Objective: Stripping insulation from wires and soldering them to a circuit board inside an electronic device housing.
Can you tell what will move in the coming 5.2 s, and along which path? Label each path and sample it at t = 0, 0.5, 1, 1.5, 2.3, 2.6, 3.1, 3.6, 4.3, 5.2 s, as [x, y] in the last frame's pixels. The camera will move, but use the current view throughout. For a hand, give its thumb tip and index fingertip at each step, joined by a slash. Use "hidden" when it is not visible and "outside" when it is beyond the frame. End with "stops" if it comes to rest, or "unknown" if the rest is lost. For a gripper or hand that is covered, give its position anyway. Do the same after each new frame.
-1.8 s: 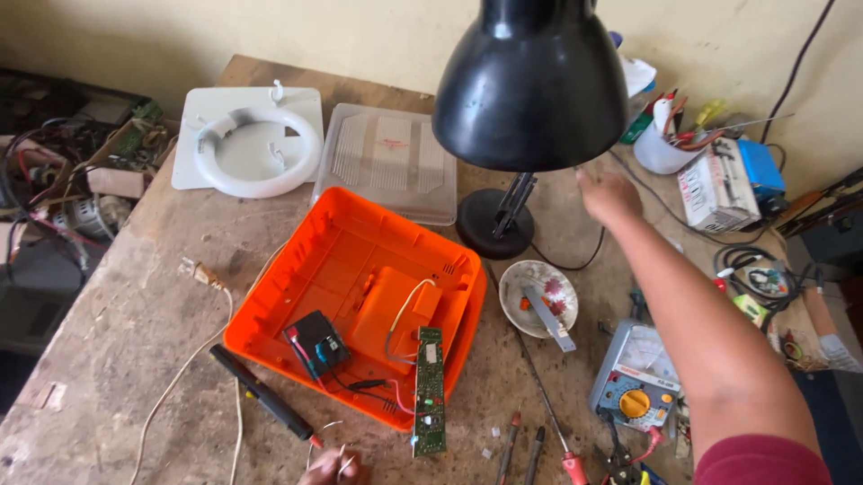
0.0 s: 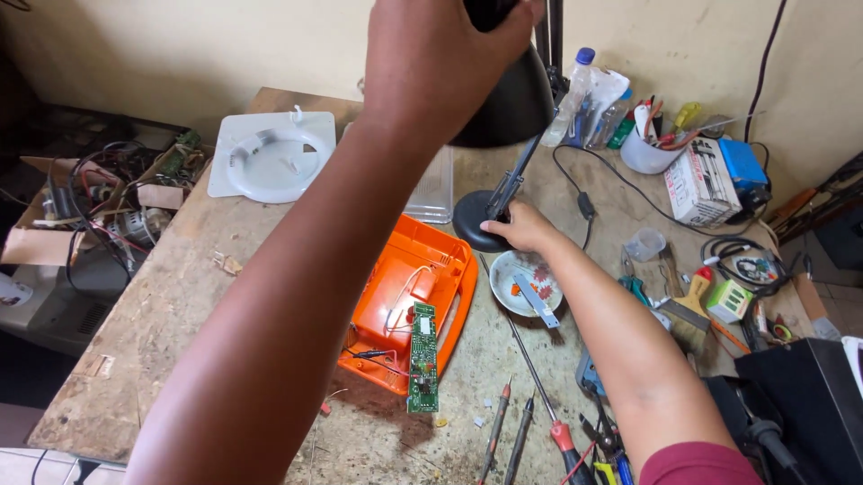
black desk lamp: [510, 92] [531, 155] [533, 245] [462, 225] stops
long green and brown circuit board: [423, 357] [423, 357] [423, 357] [423, 357] [423, 355] [423, 349] [429, 349] [443, 336] stops
short white wire with connector: hidden [354, 216] [389, 233] [380, 374] [367, 397] [369, 393] [394, 392] [412, 381] [421, 374] [424, 371]
left hand: [542, 21]/outside [533, 197]/[472, 161] [558, 218]/[488, 190] [388, 400]/[388, 399] [380, 394]/[383, 385] [380, 393]/[385, 380] [396, 396]/[400, 388] [431, 375]/[429, 367] [437, 369]/[437, 361] [440, 367]/[440, 360]
right hand: [482, 224]/[494, 209] [471, 244]/[474, 220] [512, 275]/[518, 257] [454, 431]/[455, 410] [424, 414]/[431, 407] [428, 412]/[436, 404] [445, 406]/[454, 396] [455, 379]/[469, 370] [459, 373]/[474, 368] [457, 373]/[480, 378]

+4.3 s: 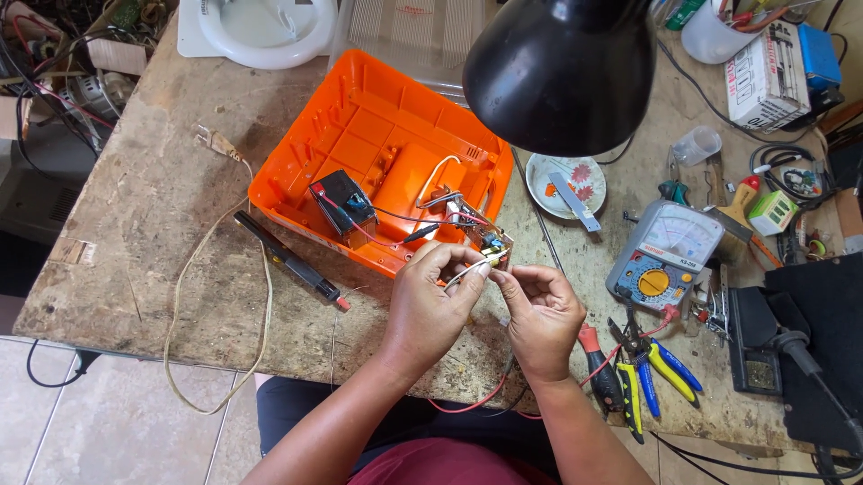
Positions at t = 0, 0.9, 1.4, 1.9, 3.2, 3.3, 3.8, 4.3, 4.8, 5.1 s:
long green and brown circuit board: [477, 230] [480, 229] [480, 228] [479, 228] [479, 229] [480, 229] [465, 235] [456, 241] stops
short white wire with connector: [462, 272] [466, 269] [467, 267] [465, 266] [466, 270] [467, 270] [448, 288] [442, 308] stops
left hand: [482, 268]/[482, 259] [485, 266]/[485, 258] [487, 262]/[482, 257] [487, 263]/[482, 260] [489, 266]/[483, 262] [487, 264]/[482, 262] [470, 284]/[467, 280] [460, 310]/[458, 311] [456, 310]/[455, 314] [446, 311]/[447, 315]
right hand: [497, 274]/[515, 269] [497, 273]/[523, 279] [500, 272]/[526, 279] [498, 272]/[526, 279] [498, 273]/[525, 278] [498, 273]/[525, 279] [483, 286]/[501, 284] [482, 310]/[482, 298] [491, 316]/[494, 300] [484, 310]/[482, 295]

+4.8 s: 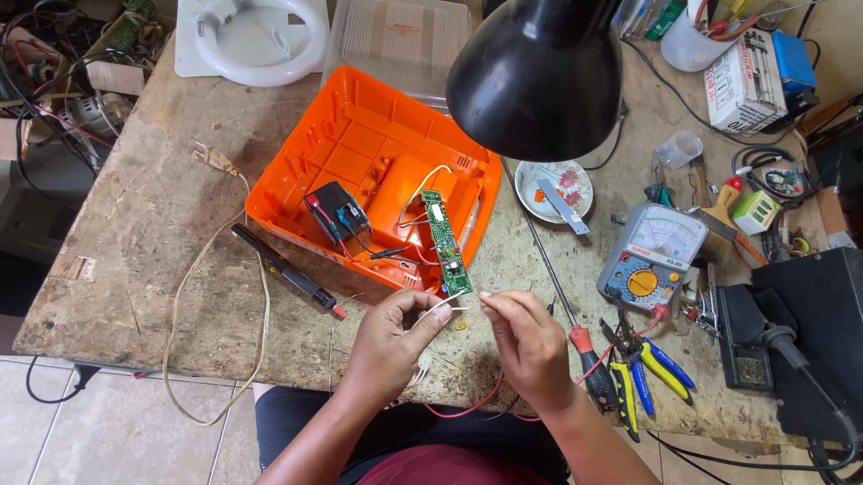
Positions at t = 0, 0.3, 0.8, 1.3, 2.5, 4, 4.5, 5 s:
short white wire with connector: [434, 309] [430, 306] [423, 302] [465, 281] [471, 254] stops
left hand: [448, 312]/[447, 315] [438, 313]/[439, 317] [432, 303]/[432, 304] [470, 286]/[471, 283] [476, 256]/[470, 255] [471, 260]/[466, 259] [471, 262]/[466, 258] [475, 265]/[470, 262]
right hand: [482, 317]/[485, 301] [475, 310]/[473, 296] [469, 295]/[471, 281] [474, 283]/[498, 257] [472, 278]/[488, 248] stops

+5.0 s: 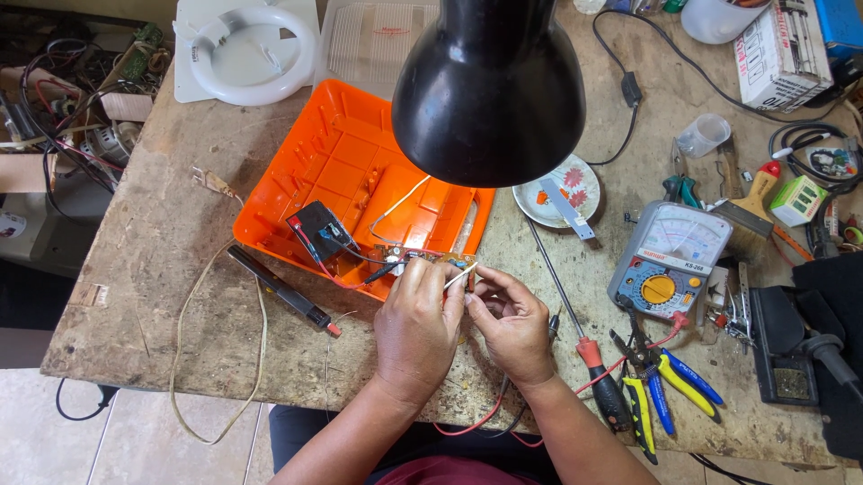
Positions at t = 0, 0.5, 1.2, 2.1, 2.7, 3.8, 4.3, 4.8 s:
short white wire with connector: [458, 276] [459, 276] [453, 276] [463, 283] [466, 304] [452, 311] [457, 292] [451, 283]
left hand: [459, 284]/[453, 282] [459, 287]/[454, 283] [456, 280]/[454, 280] [468, 283]/[473, 285] [466, 310]/[470, 309] [455, 315]/[455, 317] [458, 297]/[462, 301] [463, 292]/[462, 280]
right hand: [464, 297]/[476, 265] [463, 297]/[476, 265] [463, 298]/[477, 263] [480, 291]/[474, 293] [490, 304]/[491, 296] [508, 301]/[493, 301] [500, 312]/[499, 292] [480, 292]/[475, 288]

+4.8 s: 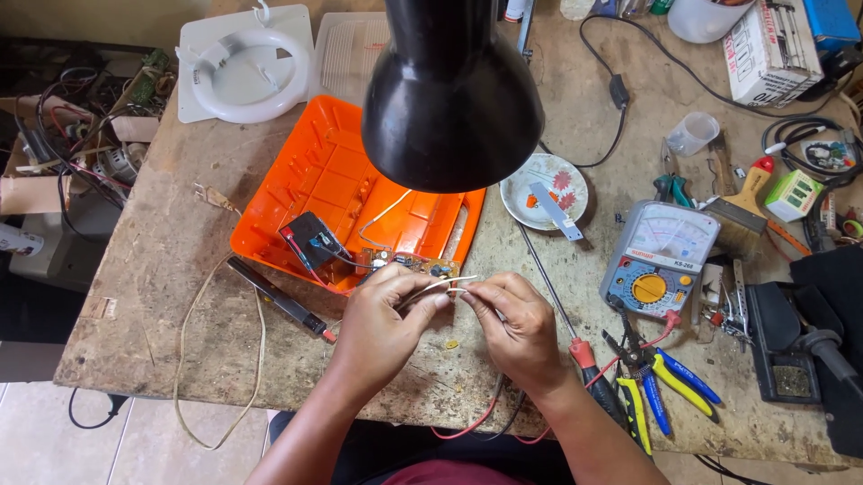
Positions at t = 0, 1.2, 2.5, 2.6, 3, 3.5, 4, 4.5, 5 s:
long green and brown circuit board: [409, 264] [409, 263] [411, 264] [411, 263] [415, 273] [390, 288] [387, 304] [398, 296] [398, 291]
short white wire with connector: [434, 286] [441, 273] [446, 277] [447, 277] [423, 288] [394, 361] [394, 342] [393, 337] [405, 335]
left hand: [445, 294]/[445, 282] [437, 280]/[435, 274] [441, 285]/[434, 283] [442, 284]/[435, 282] [429, 292]/[429, 287] [394, 306]/[404, 302] [414, 344]/[412, 335] [397, 337]/[401, 335] [414, 332]/[410, 315]
right hand: [463, 294]/[458, 290] [455, 298]/[458, 268] [456, 300]/[458, 272] [455, 302]/[459, 273] [454, 307]/[453, 284] [430, 323]/[429, 320] [423, 348]/[425, 334] [436, 339]/[446, 316] [434, 337]/[443, 312]

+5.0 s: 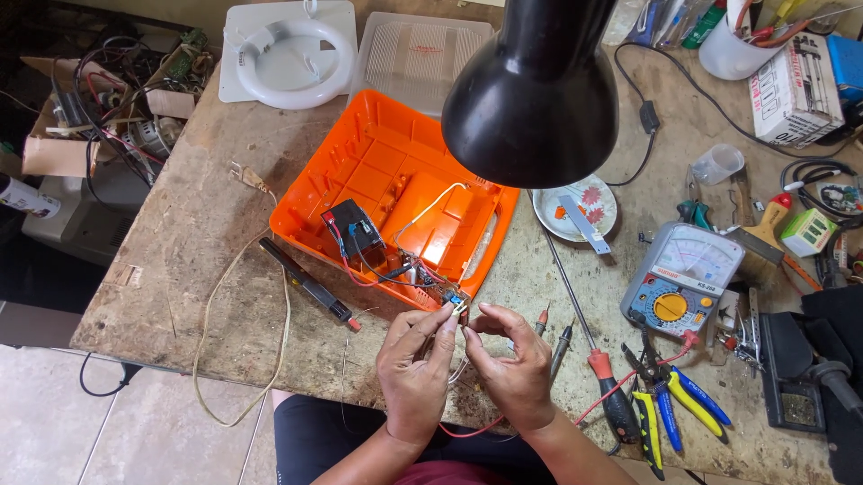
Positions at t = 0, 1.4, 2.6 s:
short white wire with connector: [445, 325] [441, 326] [432, 351]
left hand: [453, 323]/[452, 306] [452, 317]/[454, 302] [438, 317]/[433, 306]
right hand: [467, 331]/[481, 307] [466, 329]/[472, 308] [463, 314]/[450, 306]

